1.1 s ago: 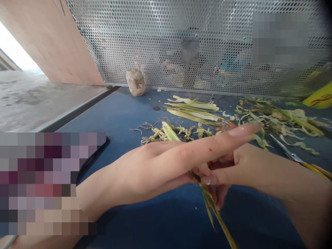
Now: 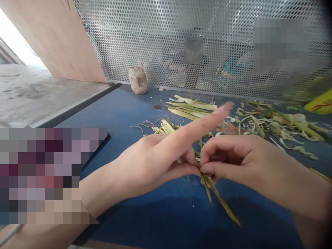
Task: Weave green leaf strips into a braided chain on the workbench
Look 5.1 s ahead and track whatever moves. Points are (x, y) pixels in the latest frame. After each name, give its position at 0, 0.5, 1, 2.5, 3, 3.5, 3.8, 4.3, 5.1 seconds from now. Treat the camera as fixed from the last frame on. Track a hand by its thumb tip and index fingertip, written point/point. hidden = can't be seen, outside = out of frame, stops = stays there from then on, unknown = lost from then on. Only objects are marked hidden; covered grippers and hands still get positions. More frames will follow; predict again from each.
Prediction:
bundle of green leaf strips: (203, 173) (202, 160) (203, 158) (206, 155) stops
left hand: (201, 172)/(222, 107) (199, 161)/(188, 86) (197, 160)/(182, 90) (198, 156)/(170, 92) (199, 158)/(174, 101) (199, 159)/(177, 103) (199, 158)/(176, 98) (198, 154)/(175, 88) (198, 152)/(176, 87)
right hand: (200, 168)/(204, 171) (203, 160)/(192, 135) (209, 159)/(198, 157) (214, 151)/(201, 149) (216, 152)/(199, 152) (214, 152)/(200, 153) (212, 151)/(199, 148) (215, 153)/(201, 154) (214, 150)/(199, 149)

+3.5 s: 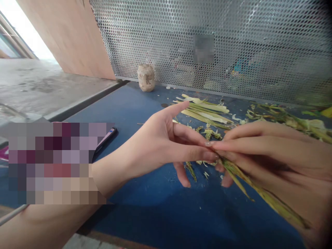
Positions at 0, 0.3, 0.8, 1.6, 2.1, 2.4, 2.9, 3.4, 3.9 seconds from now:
bundle of green leaf strips: (220, 158) (220, 159) (219, 157) (222, 158) (219, 157) (221, 159) (220, 159) (217, 160) (218, 167)
left hand: (215, 160)/(188, 101) (215, 159)/(188, 95) (214, 155)/(189, 85) (215, 152)/(190, 83) (208, 154)/(187, 77) (212, 157)/(190, 77) (215, 162)/(195, 90) (211, 162)/(196, 100) (210, 168)/(197, 98)
right hand: (232, 154)/(215, 154) (228, 153)/(214, 149) (233, 155)/(215, 154) (232, 151)/(214, 150) (237, 147)/(220, 144) (233, 152)/(215, 153) (232, 154)/(214, 151) (227, 152)/(219, 144) (212, 169)/(210, 157)

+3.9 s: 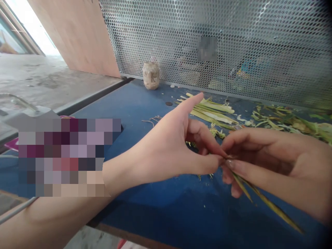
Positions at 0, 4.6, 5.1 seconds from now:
bundle of green leaf strips: (228, 164) hidden (223, 154)

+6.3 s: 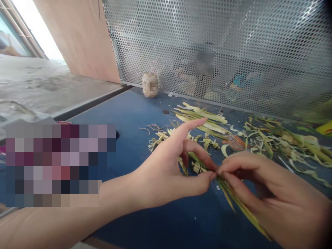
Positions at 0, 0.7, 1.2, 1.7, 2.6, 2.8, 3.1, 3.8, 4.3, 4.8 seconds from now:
bundle of green leaf strips: (218, 177) (210, 176) (216, 171) (220, 174) (226, 170) (221, 168) (224, 173) (222, 177) (220, 174) (220, 166)
left hand: (214, 178)/(208, 122) (210, 180)/(203, 118) (216, 172)/(194, 117) (224, 182)/(200, 123) (219, 166)/(192, 109) (218, 163)/(184, 105) (219, 172)/(204, 122) (215, 181)/(209, 131) (212, 179)/(207, 131) (213, 171)/(202, 122)
right hand: (225, 174)/(223, 176) (214, 178)/(212, 178) (217, 167)/(213, 169) (216, 163)/(222, 177) (227, 163)/(221, 162) (228, 162)/(221, 166) (234, 166)/(229, 169) (230, 171)/(234, 179) (231, 170)/(231, 177) (245, 154)/(225, 144)

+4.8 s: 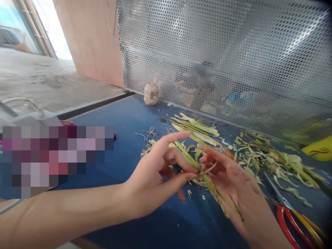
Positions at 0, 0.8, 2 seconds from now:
bundle of green leaf strips: (202, 174) (203, 188) (200, 180)
left hand: (195, 177)/(190, 135) (192, 185)/(203, 142) (216, 195)/(244, 208)
right hand: (223, 165)/(209, 155) (205, 187)/(208, 190) unknown

